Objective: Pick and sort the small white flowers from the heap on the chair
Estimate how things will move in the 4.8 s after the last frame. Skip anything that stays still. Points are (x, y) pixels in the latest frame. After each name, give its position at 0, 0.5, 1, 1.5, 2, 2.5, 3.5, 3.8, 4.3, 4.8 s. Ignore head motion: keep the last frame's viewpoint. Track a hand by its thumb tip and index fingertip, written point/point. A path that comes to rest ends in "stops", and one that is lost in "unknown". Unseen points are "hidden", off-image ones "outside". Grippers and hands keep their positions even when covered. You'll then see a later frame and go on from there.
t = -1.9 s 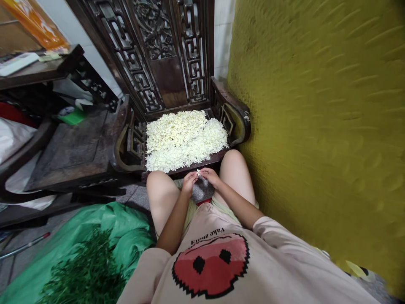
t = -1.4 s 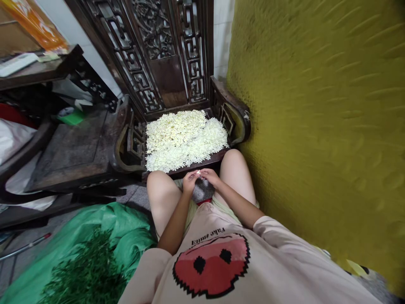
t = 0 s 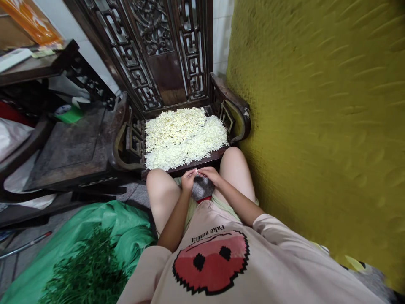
left hand: (197, 172)/(196, 169) (198, 171)/(196, 170) (197, 172)/(194, 169) (197, 172)/(193, 169) (200, 174)/(196, 170) (200, 173)/(196, 170) (197, 171)/(196, 174) (183, 170)/(182, 172) (193, 173)/(192, 173) (198, 173)/(197, 171)

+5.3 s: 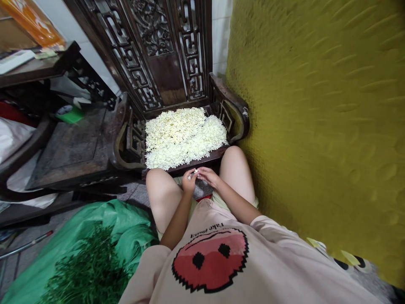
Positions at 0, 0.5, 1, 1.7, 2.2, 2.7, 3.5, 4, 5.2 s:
left hand: (198, 172)/(195, 169) (198, 172)/(196, 172) (198, 173)/(195, 174) (197, 173)/(196, 175) (192, 173)/(192, 174) (188, 172)/(189, 174) (194, 170)/(195, 174) (195, 170)/(196, 175) (194, 176)/(195, 174)

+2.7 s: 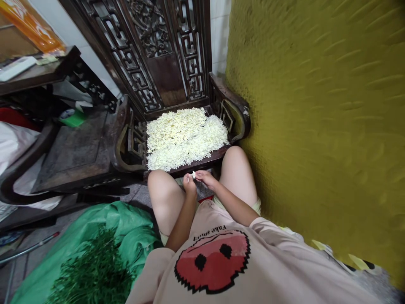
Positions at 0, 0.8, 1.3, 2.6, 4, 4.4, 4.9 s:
left hand: (190, 173)/(191, 175) (195, 171)/(196, 175) (196, 171)/(197, 176) (195, 177)/(197, 176) (197, 175)/(196, 176) stops

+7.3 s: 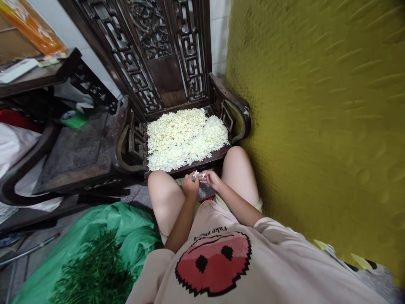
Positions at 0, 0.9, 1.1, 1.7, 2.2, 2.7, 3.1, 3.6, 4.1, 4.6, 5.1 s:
left hand: (197, 175)/(194, 172) (194, 172)/(195, 175) (178, 159)/(181, 164) unknown

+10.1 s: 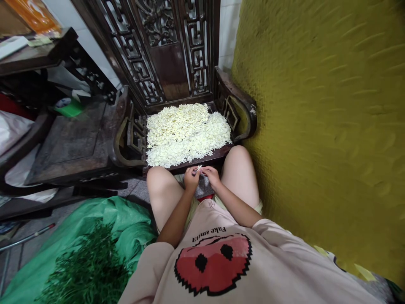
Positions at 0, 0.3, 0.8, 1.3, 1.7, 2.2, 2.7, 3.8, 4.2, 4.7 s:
right hand: (201, 169)/(202, 169) (200, 170)/(201, 170) (200, 169)/(199, 167) (200, 170)/(198, 168) (200, 170)/(198, 169) (198, 173)/(199, 179) (205, 170)/(204, 176) (210, 164)/(210, 168) (204, 167)/(204, 170) (202, 173)/(201, 173)

